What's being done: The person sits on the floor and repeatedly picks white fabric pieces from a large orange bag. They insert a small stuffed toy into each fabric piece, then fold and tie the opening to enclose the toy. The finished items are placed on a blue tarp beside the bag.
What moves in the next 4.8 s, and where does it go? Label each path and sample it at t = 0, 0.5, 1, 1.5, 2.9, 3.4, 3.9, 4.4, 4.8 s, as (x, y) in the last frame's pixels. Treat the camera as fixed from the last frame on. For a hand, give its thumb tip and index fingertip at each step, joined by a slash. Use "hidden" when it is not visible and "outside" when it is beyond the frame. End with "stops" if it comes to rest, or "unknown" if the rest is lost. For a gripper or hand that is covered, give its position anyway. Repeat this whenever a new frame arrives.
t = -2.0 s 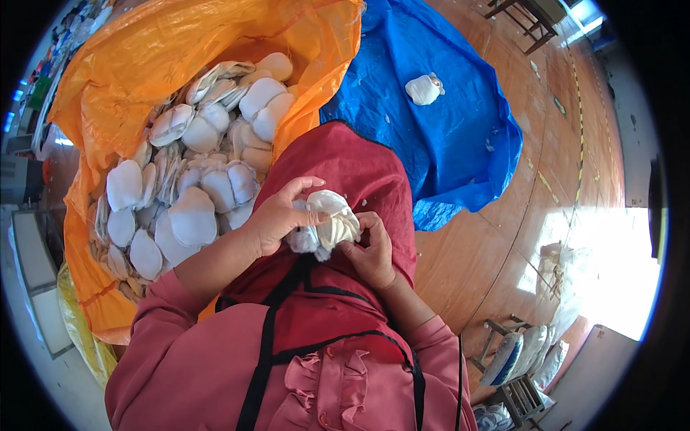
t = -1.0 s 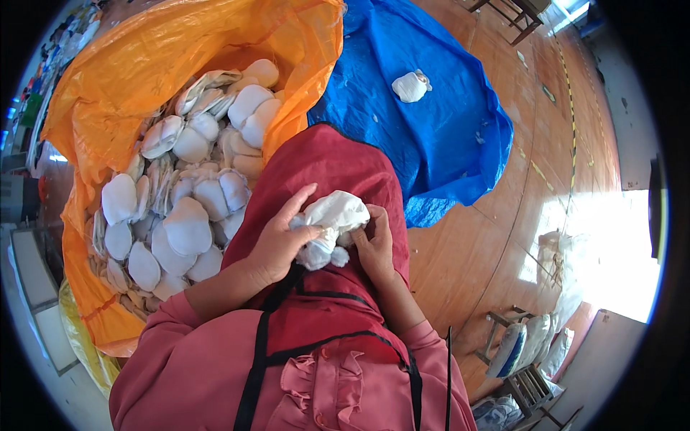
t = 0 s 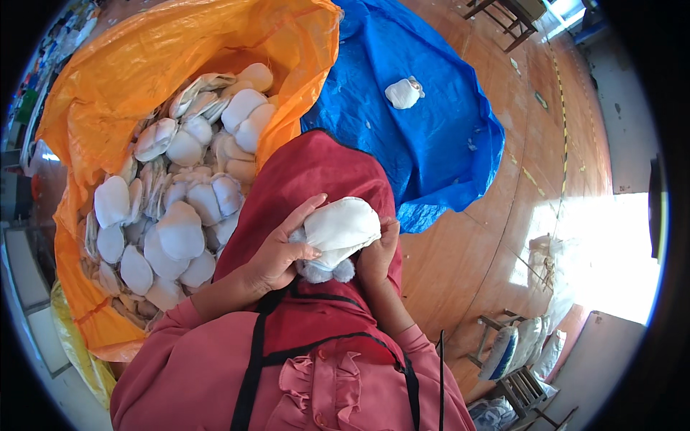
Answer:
gray-headed doll with white fabric body: (336, 236) (328, 221) (329, 220) (325, 210) (332, 215) (335, 214) (326, 216) (330, 222) (330, 221)
left hand: (312, 255)/(321, 198) (293, 227)/(297, 192) (303, 245)/(310, 197) (304, 240)/(315, 238) (326, 213)/(331, 191) (327, 220)/(330, 188) (326, 225)/(323, 191) (330, 237)/(335, 201) (329, 245)/(332, 197)
right hand: (366, 222)/(375, 222) (368, 214)/(372, 212) (356, 216)/(368, 209) (364, 215)/(350, 204) (358, 215)/(352, 229) (362, 214)/(345, 209) (345, 226)/(334, 225) (354, 217)/(344, 218) (352, 215)/(339, 208)

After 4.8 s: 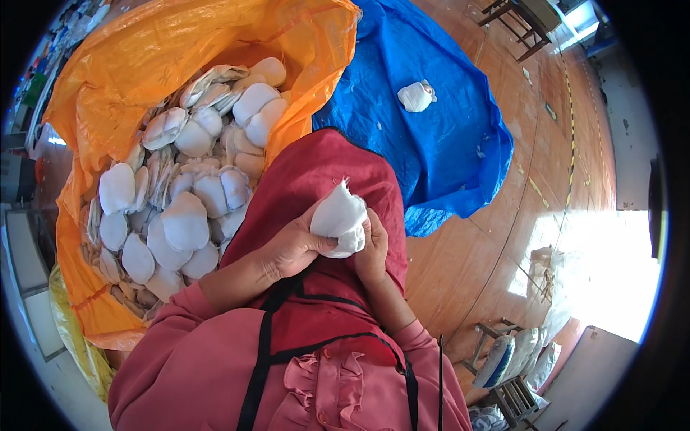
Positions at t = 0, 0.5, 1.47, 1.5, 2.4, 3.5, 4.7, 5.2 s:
gray-headed doll with white fabric body: (339, 221) (343, 227) (322, 204) (322, 205) (359, 218) (357, 236) (364, 249) (373, 221)
left hand: (337, 245)/(342, 196) (340, 257)/(344, 196) (299, 203)/(297, 162) (298, 202)/(298, 164) (314, 208)/(327, 207) (327, 231)/(328, 222) (345, 266)/(357, 219) (330, 239)/(332, 193)
right hand: (360, 216)/(348, 208) (347, 222)/(345, 213) (339, 245)/(353, 235) (340, 245)/(354, 235) (381, 236)/(395, 225) (375, 260)/(383, 245) (381, 243)/(392, 236) (397, 235)/(406, 218)

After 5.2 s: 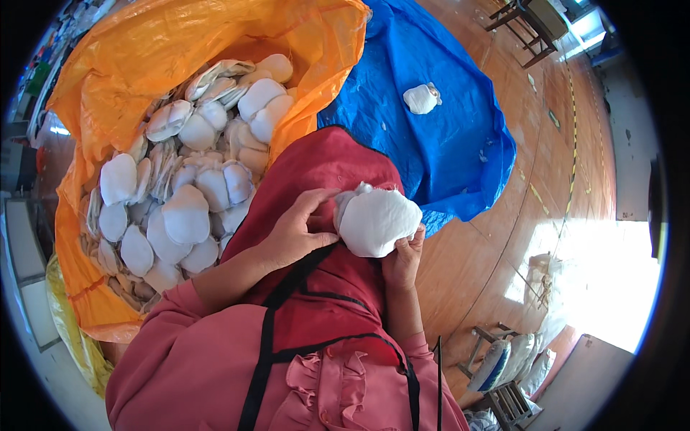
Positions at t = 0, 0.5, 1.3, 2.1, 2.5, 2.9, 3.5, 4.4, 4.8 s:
gray-headed doll with white fabric body: (376, 220) (367, 225) (360, 204) (352, 211) (348, 212) (342, 212) (341, 227) (346, 226) (324, 180)
left hand: (333, 237)/(337, 191) (344, 249)/(348, 206) (342, 239)/(329, 200) (322, 225)/(327, 210) (321, 220)/(323, 214) (328, 233)/(328, 225) (343, 231)/(337, 204) (343, 238)/(344, 225) (330, 210)/(325, 188)
right hand: (399, 235)/(409, 219) (399, 223)/(399, 222) (370, 233)/(364, 199) (359, 225)/(358, 204) (350, 227)/(353, 205) (344, 228)/(343, 210) (344, 256)/(349, 215) (364, 213)/(355, 206) (374, 219)/(367, 209)

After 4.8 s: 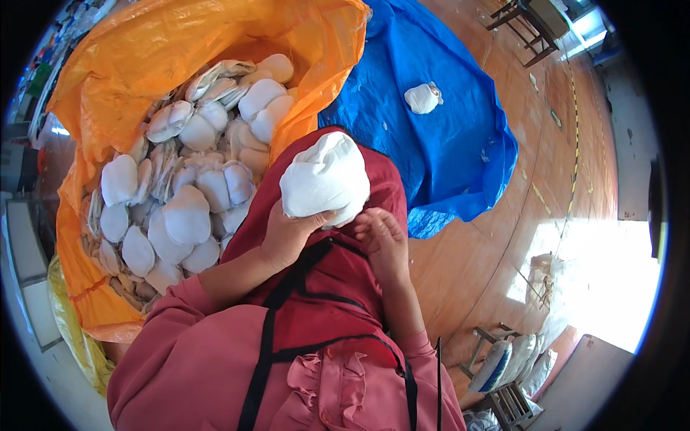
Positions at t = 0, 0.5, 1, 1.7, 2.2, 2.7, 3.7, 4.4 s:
gray-headed doll with white fabric body: (325, 181) (353, 212) (350, 208) (350, 225) (340, 241) (331, 245) (348, 212) (346, 225)
left hand: (331, 211)/(325, 188) (342, 234)/(340, 218) (336, 230)/(345, 207) (340, 257)/(348, 238) (351, 243)/(349, 239) (347, 244)/(347, 239) (325, 226)/(327, 201) (340, 240)/(341, 221)
right hand: (375, 220)/(368, 210) (359, 228)/(356, 206) (369, 237)/(354, 213) (364, 239)/(354, 231) (337, 264)/(327, 264) (318, 255)/(321, 260) (365, 233)/(361, 200) (348, 247)/(350, 217)

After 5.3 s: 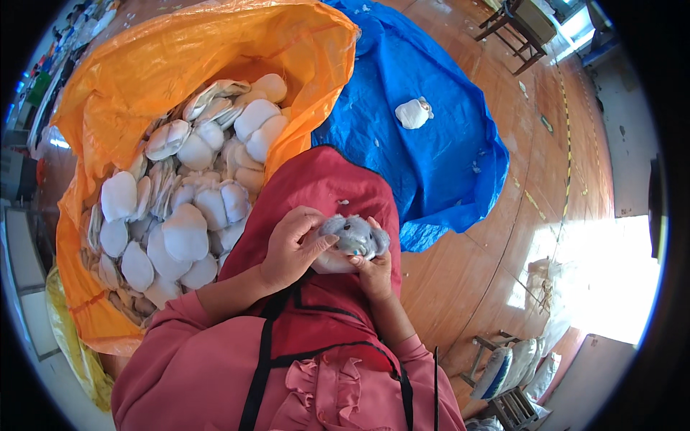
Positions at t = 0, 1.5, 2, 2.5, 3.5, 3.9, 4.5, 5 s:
gray-headed doll with white fabric body: (349, 244) (331, 239) (335, 239) (340, 236) (332, 194) (327, 188) (336, 207) (405, 244)
left hand: (334, 239)/(326, 225) (339, 292)/(344, 292) (345, 262)/(358, 238) (347, 219)/(342, 208) (320, 174)/(333, 171) (314, 175)/(319, 166) (334, 193)/(331, 173) (294, 200)/(298, 191)
right hand: (348, 261)/(363, 220) (385, 247)/(372, 243) (382, 236)/(370, 237) (355, 244)/(352, 225) (374, 234)/(365, 237) (352, 225)/(353, 226) (353, 229)/(362, 203) (411, 247)/(416, 238)

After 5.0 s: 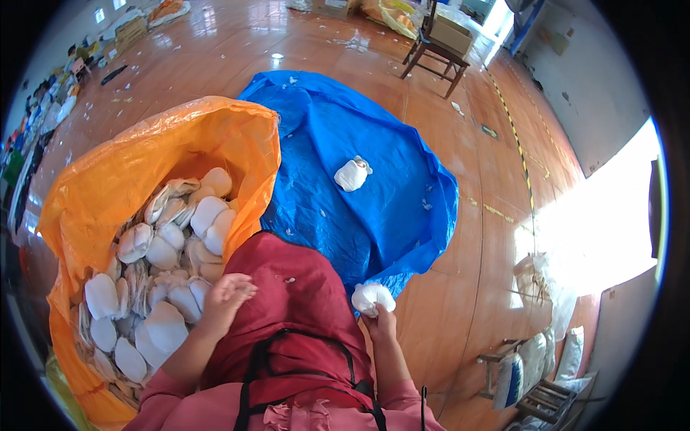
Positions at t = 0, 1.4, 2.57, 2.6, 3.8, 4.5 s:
gray-headed doll with white fabric body: (372, 298) (376, 193) stops
flat white oval fabric piece: (166, 328) (170, 326) (229, 274) (234, 275) (282, 282) (252, 303)
left hand: (246, 288)/(248, 280) (194, 336)/(179, 322) (216, 280)/(209, 268) (222, 283)/(216, 270) (253, 305)/(255, 301) (242, 306)/(240, 299)
right hand: (375, 301)/(379, 291) (308, 225)/(303, 223) (282, 298)/(280, 266) (284, 296)/(282, 265) (296, 283)/(282, 269) (289, 303)/(290, 290)

